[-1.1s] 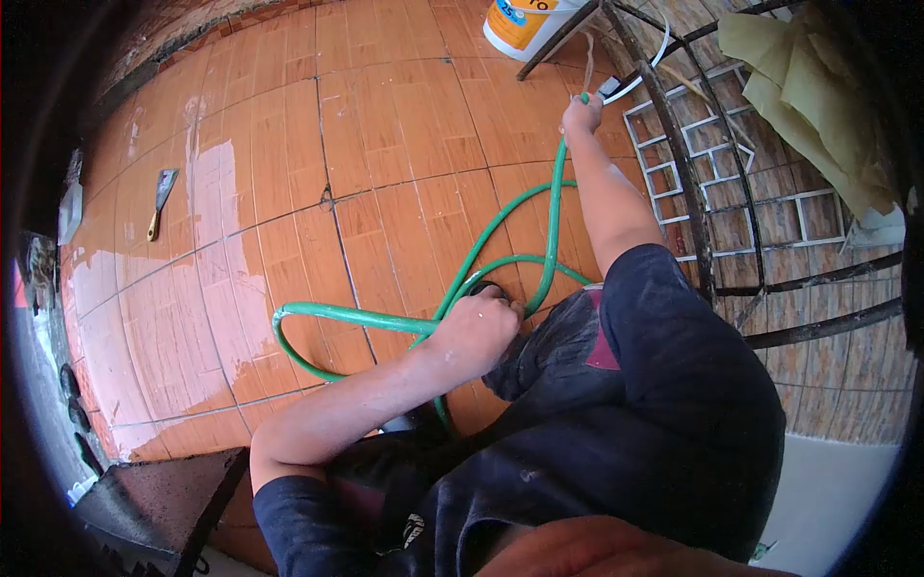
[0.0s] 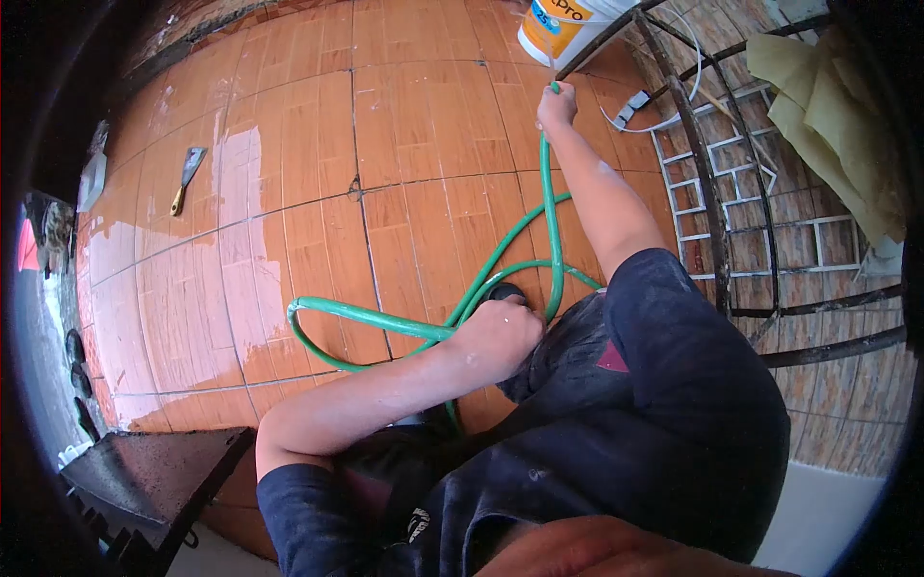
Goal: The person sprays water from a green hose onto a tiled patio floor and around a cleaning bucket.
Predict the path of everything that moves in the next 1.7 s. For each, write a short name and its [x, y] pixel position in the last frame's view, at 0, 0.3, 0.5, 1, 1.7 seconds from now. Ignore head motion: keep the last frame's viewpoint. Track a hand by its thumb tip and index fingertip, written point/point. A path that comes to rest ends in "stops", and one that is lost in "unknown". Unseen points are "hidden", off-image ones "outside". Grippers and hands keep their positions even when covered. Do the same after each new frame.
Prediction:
right hand: [546, 89]/[552, 87] [524, 87]/[529, 84] [519, 84]/[524, 79] [491, 90]/[492, 84] [491, 81]/[495, 76]

